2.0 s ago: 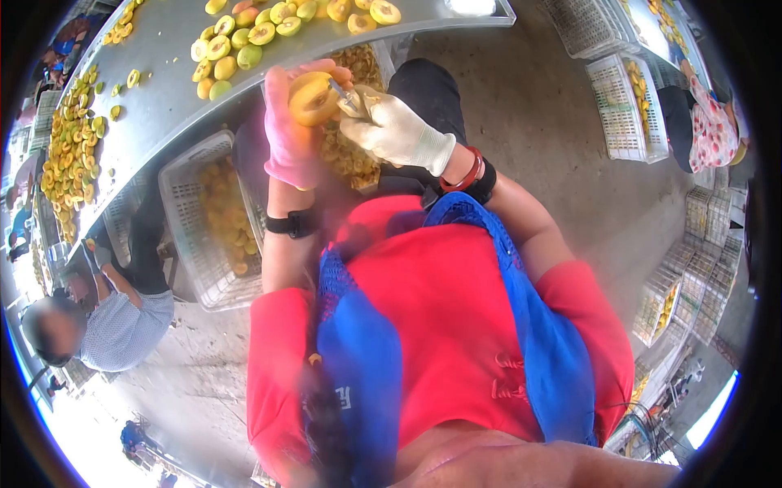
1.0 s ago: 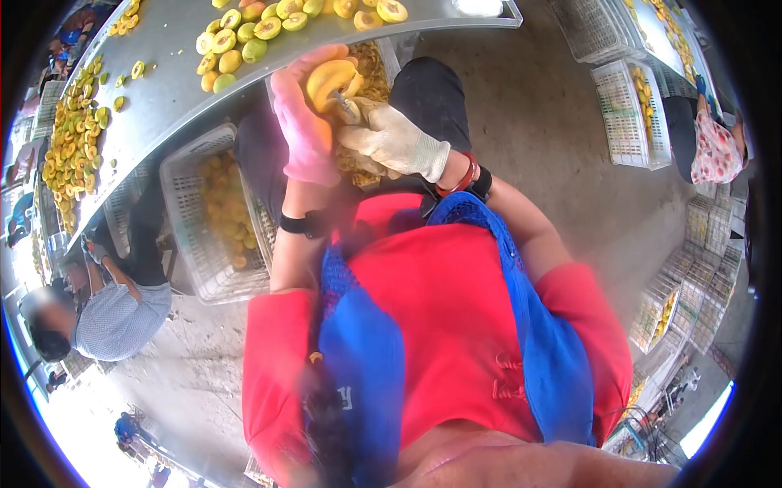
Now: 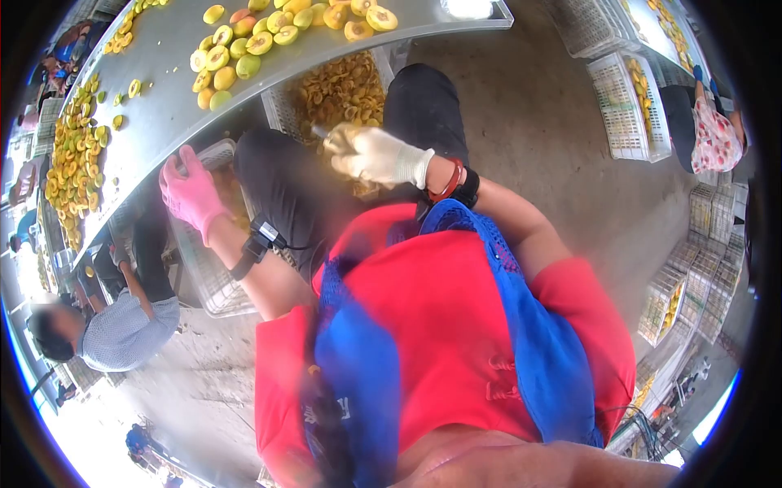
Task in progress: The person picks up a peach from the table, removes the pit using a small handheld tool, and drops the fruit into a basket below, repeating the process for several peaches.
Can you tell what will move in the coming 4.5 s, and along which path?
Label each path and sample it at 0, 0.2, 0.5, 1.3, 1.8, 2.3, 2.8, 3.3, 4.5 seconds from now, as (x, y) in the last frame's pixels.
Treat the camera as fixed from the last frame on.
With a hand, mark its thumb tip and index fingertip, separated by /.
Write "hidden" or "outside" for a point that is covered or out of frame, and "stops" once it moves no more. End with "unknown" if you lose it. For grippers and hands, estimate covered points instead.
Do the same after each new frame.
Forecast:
small metal pitting knife: (325, 134) (362, 68) (407, 12) (324, 26) (321, 67) (335, 97) (336, 103) (328, 105) (318, 117)
yellow peach half: hidden hidden hidden hidden (272, 65) (309, 91) (311, 94) (298, 101) (283, 119)
yellow peach half with pit: (381, 18) (381, 18) (381, 18) (324, 44) stops
left hand: (189, 144)/(176, 155) (260, 80)/(242, 79) (361, 9)/outside (301, 37)/(285, 25) (270, 61)/(270, 49) (282, 84)/(304, 65) (302, 96)/(300, 74) (291, 124)/(279, 80) (244, 119)/(273, 87)
right hand: (332, 161)/(342, 154) (362, 93)/(369, 81) (402, 29)/(411, 19) (324, 39)/(327, 30) (319, 90)/(323, 82) (342, 127)/(343, 110) (338, 135)/(329, 107) (326, 141)/(323, 112) (317, 152)/(318, 138)

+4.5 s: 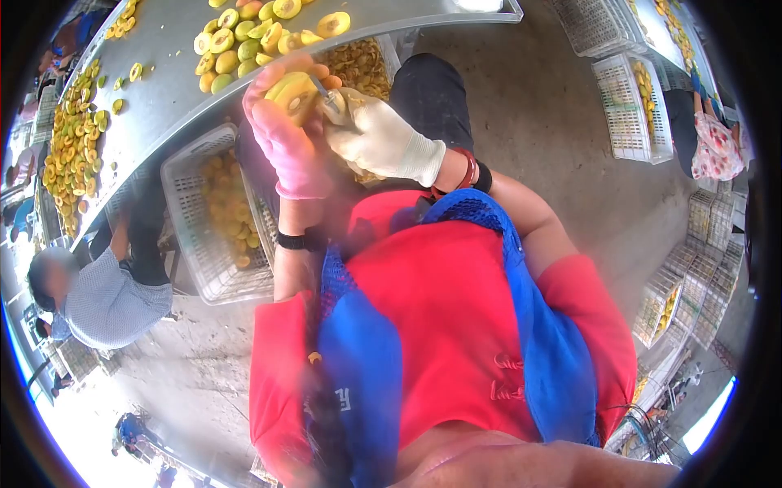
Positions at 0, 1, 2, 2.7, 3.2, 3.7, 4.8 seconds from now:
small metal pitting knife: (328, 98) (334, 121) (288, 146) (336, 111) (346, 91) (340, 91) (343, 107)
yellow peach half: (293, 96) (323, 100) (253, 126) hidden hidden hidden hidden
orange-yellow peach half: hidden hidden hidden (261, 33) (285, 42) (313, 86) (330, 91)
left hand: (253, 94)/(284, 64) (288, 99)/(322, 74) (212, 128)/(246, 106) (272, 27)/(255, 46) (285, 34)/(280, 29) (277, 74)/(322, 54) (279, 63)/(347, 66)
right hand: (326, 133)/(327, 119) (339, 159)/(346, 157) (305, 180)/(300, 177) (339, 133)/(343, 131) (346, 118)/(352, 101) (341, 125)/(347, 97) (346, 136)/(341, 123)

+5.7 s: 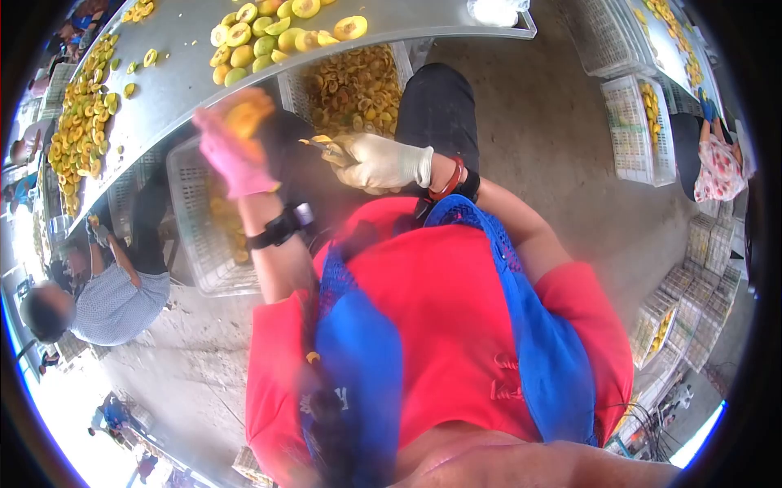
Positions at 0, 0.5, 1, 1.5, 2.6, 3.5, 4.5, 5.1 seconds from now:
small metal pitting knife: (328, 148) (344, 107) (349, 104) (351, 96) (353, 100) (342, 115) (344, 134) (332, 131)
yellow-green peach half: (307, 40) (307, 40) (311, 30) (322, 81) (335, 96) (329, 105) (338, 122) hidden
left hand: (197, 109)/(248, 95) (292, 45)/(267, 45) (310, 32)/(289, 31) (312, 78)/(300, 64) (282, 84)/(332, 60) (268, 79)/(343, 77) (289, 89)/(355, 103) (166, 146)/(173, 151)
right hand: (336, 173)/(337, 167) (344, 127)/(348, 121) (347, 125)/(355, 124) (345, 122)/(348, 124) (343, 125)/(347, 105) (340, 146)/(329, 122) (344, 165)/(358, 163) (336, 159)/(341, 150)

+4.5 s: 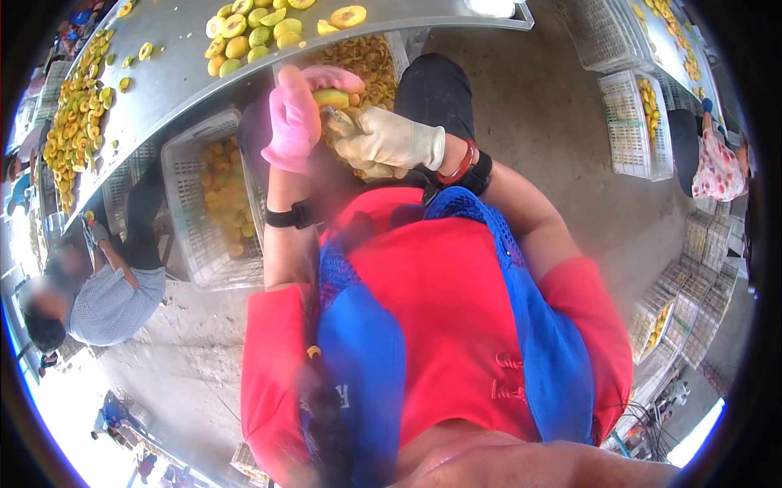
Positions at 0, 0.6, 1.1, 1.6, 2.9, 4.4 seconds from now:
small metal pitting knife: (337, 118) (326, 117) (351, 96) (360, 75) (352, 96) (335, 108)
yellow peach half: (326, 27) (326, 27) (326, 25) (304, 33) (344, 72) (195, 127)
left hand: (282, 72)/(349, 88) (159, 135)/(166, 141) (344, 22)/(315, 23) (299, 26)/(311, 18) (289, 55)/(355, 57) (171, 122)/(188, 117)
right hand: (338, 150)/(352, 148) (330, 145)/(335, 136) (355, 126)/(361, 124) (354, 105)/(362, 102) (350, 125)/(337, 103) (336, 140)/(330, 134)

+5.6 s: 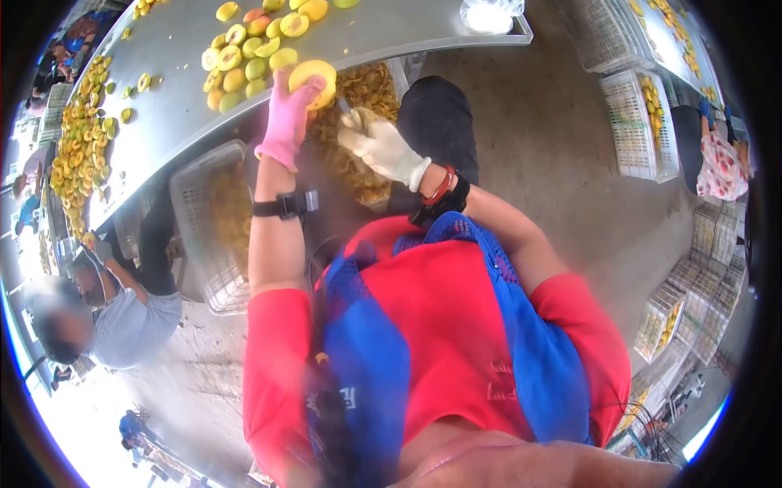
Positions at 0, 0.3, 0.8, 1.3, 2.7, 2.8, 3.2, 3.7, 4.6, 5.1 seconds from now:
small metal pitting knife: (347, 111) (343, 120) (342, 138) (338, 148) (341, 140) (343, 138) (342, 116) (342, 131) (349, 133) (348, 144)
yellow peach half with pit: (313, 84) (320, 115) (326, 118) (326, 129) hidden hidden hidden hidden hidden hidden
yellow peach half: (286, 77) (286, 77) (286, 77) (286, 77) hidden hidden (298, 89) (308, 115) (333, 118) (338, 126)
left hand: (318, 75)/(305, 67) (275, 105)/(316, 83) (292, 137)/(315, 90) (265, 116)/(338, 109) (301, 62)/(284, 83) (299, 57)/(287, 68) (266, 79)/(299, 59) (272, 113)/(305, 81) (292, 111)/(330, 97) (292, 103)/(356, 105)
right hand: (341, 135)/(344, 130) (338, 143)/(347, 137) (342, 167)/(345, 166) (341, 181)/(336, 177) (345, 172)/(354, 167) (346, 169)/(355, 165) (341, 149)/(350, 134) (342, 167)/(350, 149) (344, 161)/(335, 155) (343, 166)/(341, 160)

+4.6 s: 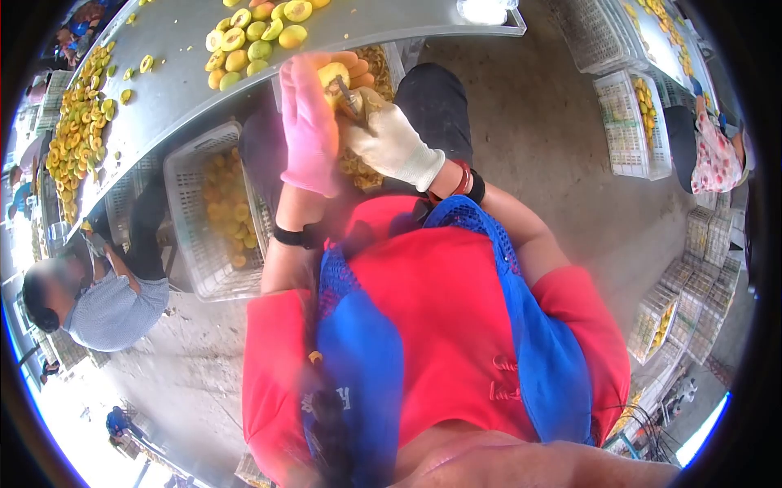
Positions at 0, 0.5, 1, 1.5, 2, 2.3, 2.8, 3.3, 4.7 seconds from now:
small metal pitting knife: (347, 96) (346, 107) (338, 120) (340, 126) (318, 141) (309, 148) (334, 105) (341, 88) (341, 109)
yellow peach half: (332, 82) (337, 90) (325, 106) (338, 112) (311, 123) (234, 127) hidden hidden hidden
green peach half: (258, 68) (258, 68) (258, 68) (258, 68) (258, 68) (258, 68) (262, 59) (267, 47) (331, 88)
left hand: (296, 62)/(332, 57) (297, 55)/(355, 67) (271, 84)/(342, 92) (313, 85)/(348, 103) (274, 87)/(324, 107) (195, 117)/(237, 105) (274, 62)/(252, 71) (238, 45)/(275, 37) (290, 65)/(341, 69)
right hand: (341, 123)/(332, 117) (340, 127)/(338, 122) (338, 150)/(341, 148) (345, 159)/(356, 153) (325, 169)/(334, 166) (315, 167)/(309, 157) (335, 126)/(343, 125) (340, 116)/(346, 111) (339, 140)/(336, 119)

